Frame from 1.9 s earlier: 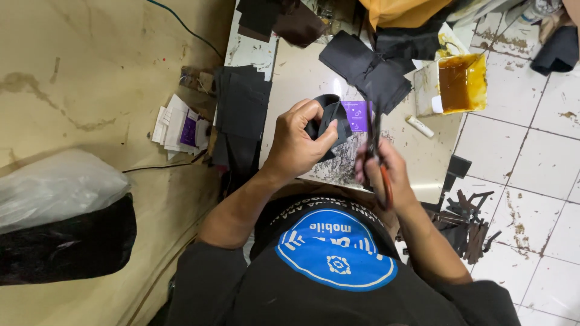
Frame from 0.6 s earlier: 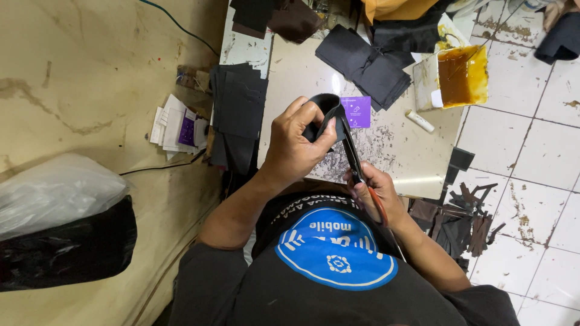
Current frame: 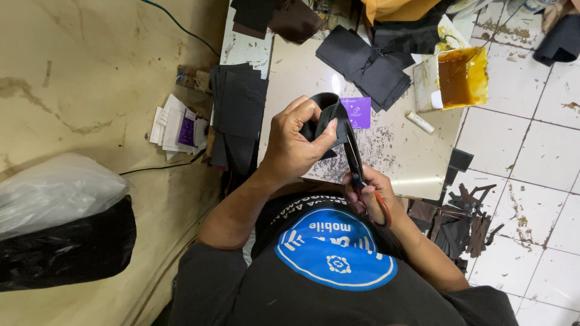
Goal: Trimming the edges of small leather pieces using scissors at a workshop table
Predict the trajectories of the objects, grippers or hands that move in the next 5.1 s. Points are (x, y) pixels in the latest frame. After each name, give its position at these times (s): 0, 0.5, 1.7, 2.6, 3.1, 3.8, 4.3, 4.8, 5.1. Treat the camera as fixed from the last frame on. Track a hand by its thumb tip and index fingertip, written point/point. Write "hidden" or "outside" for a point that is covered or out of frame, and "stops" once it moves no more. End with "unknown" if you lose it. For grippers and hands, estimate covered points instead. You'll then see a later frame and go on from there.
orange-handled scissors: (359, 179) (359, 179) (356, 178) (354, 182) (354, 180) (353, 175) (362, 160) (357, 153) (360, 151)
black leather piece: (329, 122) (329, 122) (329, 126) (331, 134) (335, 136) (332, 136) (318, 131) (235, 156) (243, 120)
left hand: (332, 120)/(318, 129) (333, 120)/(319, 130) (330, 123)/(317, 132) (338, 126)/(331, 139) (335, 128)/(330, 137) (333, 131)/(327, 139) (325, 153)/(309, 152) (227, 141)/(217, 126) (232, 107)/(213, 83)
right hand: (369, 186)/(343, 182) (365, 185)/(345, 182) (362, 185)/(342, 183) (362, 184)/(336, 180) (360, 180)/(340, 181) (354, 179)/(340, 182) (370, 169)/(349, 164) (365, 159)/(344, 158) (370, 155)/(347, 156)

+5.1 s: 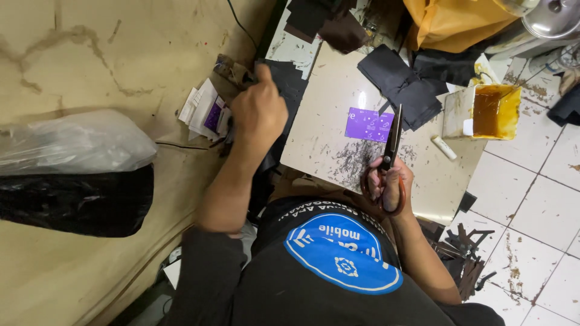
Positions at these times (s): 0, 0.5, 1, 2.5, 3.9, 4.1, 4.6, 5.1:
orange-handled scissors: (388, 162) (391, 166) (394, 167) (413, 170) (409, 155) (404, 146) (405, 138) (405, 140)
black leather piece: (279, 113) (293, 110) (295, 106) (318, 81) stops
stack of black and brown leather pieces: (310, 16) (310, 16) (310, 16) (310, 16) (310, 16) (310, 16) outside outside
purple card: (369, 125) (369, 125) (369, 125) (389, 129) (374, 119) stops
left hand: (275, 99)/(262, 73) (311, 117)/(271, 73) (296, 120)/(268, 72) (390, 119)/(382, 120) (363, 129)/(358, 128) (356, 44)/(358, 42) outside outside
right hand: (399, 166)/(373, 165) (402, 169)/(375, 168) (405, 172)/(377, 169) (432, 170)/(394, 170) (428, 156)/(392, 156) (421, 144)/(386, 147) stops

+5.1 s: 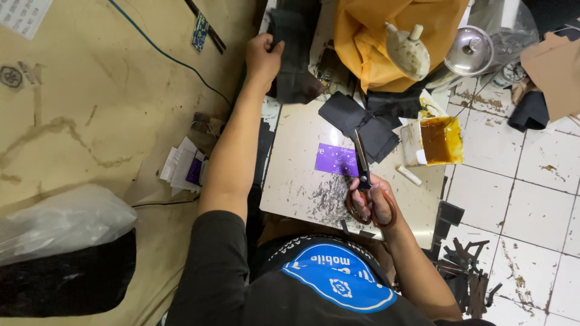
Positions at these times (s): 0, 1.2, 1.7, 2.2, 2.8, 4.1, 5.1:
stack of black and brown leather pieces: (292, 56) (300, 25) (285, 77) (286, 153) (286, 183) (303, 167) (303, 167)
black leather piece: hidden hidden hidden hidden hidden (316, 162) (322, 174)
left hand: (281, 42)/(267, 49) (305, 35)/(281, 21) (285, 51)/(282, 42) (271, 114)/(271, 108) (285, 170)/(280, 163) (307, 156)/(297, 153) (329, 172)/(323, 167)
right hand: (375, 184)/(350, 187) (372, 181)/(349, 185) (377, 183)/(353, 186) (380, 183)/(356, 187) (377, 185)/(353, 188) (332, 192)/(345, 178) (335, 179)/(346, 170)

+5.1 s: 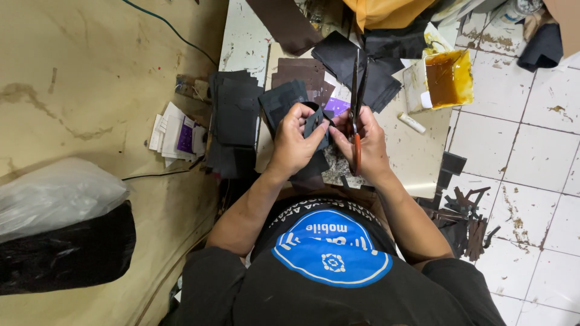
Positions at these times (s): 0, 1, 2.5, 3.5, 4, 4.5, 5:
orange-handled scissors: (355, 120) (363, 121) (363, 168) (358, 169) stops
left hand: (323, 123)/(316, 117) (332, 129)/(324, 114) (327, 116)/(307, 115) (327, 115)/(308, 115) (324, 116)/(304, 116) (323, 119)/(306, 119) (324, 126)/(313, 124)
right hand: (330, 129)/(341, 118) (336, 135)/(347, 121) (359, 174)/(345, 170) (355, 176)/(345, 175) (354, 175)/(347, 176) (352, 177)/(348, 179) (354, 180)/(350, 184)

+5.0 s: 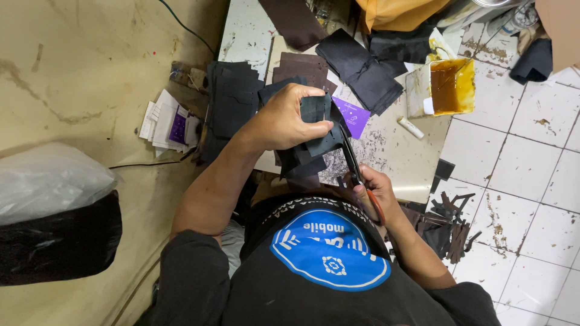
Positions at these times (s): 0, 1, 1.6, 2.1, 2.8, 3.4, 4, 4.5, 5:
orange-handled scissors: (356, 175) (355, 176) (355, 175) (361, 167) (364, 158) (365, 151) stops
black leather piece: (319, 124) (334, 143) (334, 143) (332, 145) (264, 162) (229, 128) (236, 111) stops
left hand: (330, 127)/(319, 125) (344, 134)/(335, 137) (342, 135)/(334, 138) (343, 145)/(339, 138) (256, 167)/(257, 142) (228, 103)/(228, 78) (253, 60)/(211, 37) (299, 126)/(281, 87) (295, 118)/(277, 77)
right hand: (355, 183)/(350, 187) (363, 181)/(338, 178) (357, 180)/(339, 178) (368, 173)/(345, 169) (371, 166)/(348, 161) (376, 153)/(352, 153) (376, 159)/(353, 156) (378, 156)/(353, 155) (363, 154)/(349, 155)

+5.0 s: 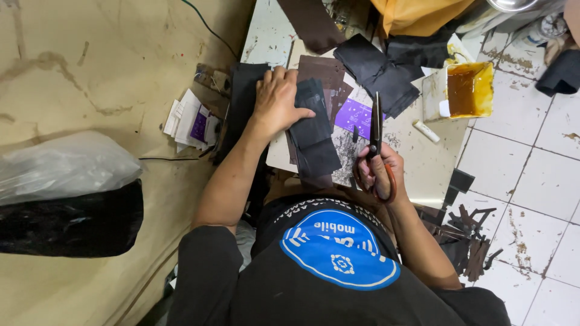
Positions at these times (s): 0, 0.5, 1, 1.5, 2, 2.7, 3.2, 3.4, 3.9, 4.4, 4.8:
orange-handled scissors: (375, 150) (378, 145) (375, 128) (382, 125) (391, 120) (394, 124) (373, 171) stops
black leather piece: (313, 127) (317, 126) (338, 113) (348, 114) (354, 116) (347, 123) (346, 115) stops
left hand: (310, 118)/(295, 78) (307, 108)/(300, 85) (328, 106)/(325, 87) (357, 116)/(355, 114) (357, 123)/(346, 100) (354, 127)/(347, 115) (355, 120)/(346, 108) stops
right hand: (375, 154)/(362, 155) (365, 148)/(362, 146) (340, 144)/(361, 121) (353, 132)/(368, 121) (365, 124)/(377, 115) (365, 134)/(378, 122) (370, 180)/(356, 175) (369, 179)/(357, 174) (372, 178)/(358, 175) (372, 180)/(359, 178) (372, 180)/(358, 180)

